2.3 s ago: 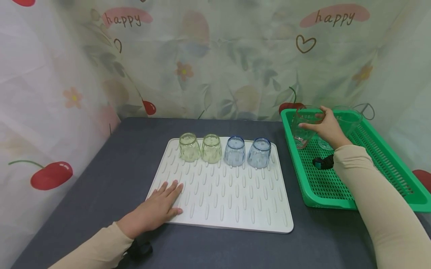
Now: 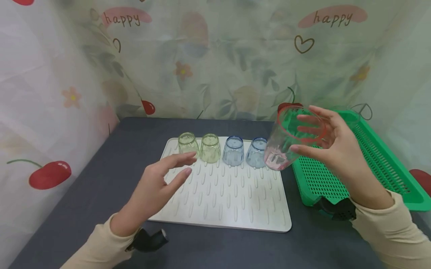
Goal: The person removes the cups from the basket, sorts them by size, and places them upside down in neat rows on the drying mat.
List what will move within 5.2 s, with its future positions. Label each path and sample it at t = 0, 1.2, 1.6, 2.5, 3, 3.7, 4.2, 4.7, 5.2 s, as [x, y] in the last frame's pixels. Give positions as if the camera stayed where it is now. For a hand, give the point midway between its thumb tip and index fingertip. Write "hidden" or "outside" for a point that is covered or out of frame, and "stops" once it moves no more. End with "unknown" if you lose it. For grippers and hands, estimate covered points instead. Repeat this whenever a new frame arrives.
pink transparent cup: [294, 140] [236, 195] [235, 197] [229, 187] [220, 179] [240, 186] [236, 185] [225, 179] [214, 179]
left hand: [195, 162] [229, 190] [231, 192] [221, 177] [202, 168] [218, 190] [203, 179] [180, 179] [176, 188]
right hand: [298, 127] [238, 191] [236, 193] [231, 199] [242, 193] [260, 171] [239, 169] [226, 164] [215, 163]

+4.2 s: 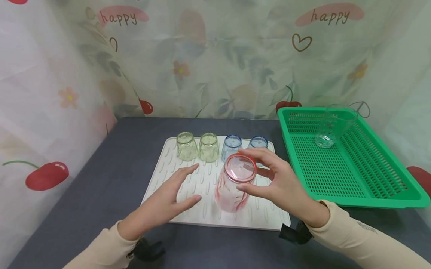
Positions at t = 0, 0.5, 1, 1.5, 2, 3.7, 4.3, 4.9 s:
pink transparent cup: [235, 184] [224, 179] [213, 178] [205, 175] stops
left hand: [201, 179] [178, 179] [175, 188] [174, 193] [175, 193] unknown
right hand: [238, 167] [224, 163] [213, 162] [205, 158] [203, 158] [199, 161] [202, 162] [210, 156]

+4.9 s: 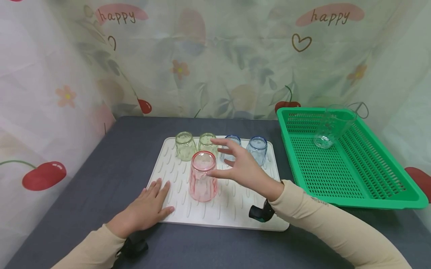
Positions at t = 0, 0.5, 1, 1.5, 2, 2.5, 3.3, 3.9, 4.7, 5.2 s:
large clear cup: [333, 128] [333, 128] [333, 128] [333, 128] [333, 128] [333, 128] [331, 131] [332, 117] [299, 123] [260, 161]
right hand: [209, 156] [249, 127] [314, 93] [338, 93] [340, 104] [337, 112] [333, 113] [338, 95] [305, 107] [262, 151]

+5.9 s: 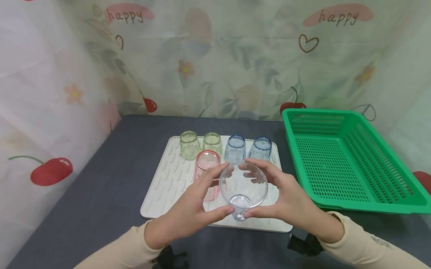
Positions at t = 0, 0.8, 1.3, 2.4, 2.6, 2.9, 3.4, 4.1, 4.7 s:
large clear cup: [242, 188] [237, 197] [232, 189] [246, 179] [264, 188] [258, 185] [252, 182] [251, 179] [246, 177]
left hand: [231, 184] [232, 190] [226, 181] [209, 175] [205, 174] [190, 165] [182, 165] [187, 187] [185, 190]
right hand: [243, 184] [238, 190] [235, 199] [272, 167] [269, 167] [261, 167] [253, 165] [251, 162] [248, 161]

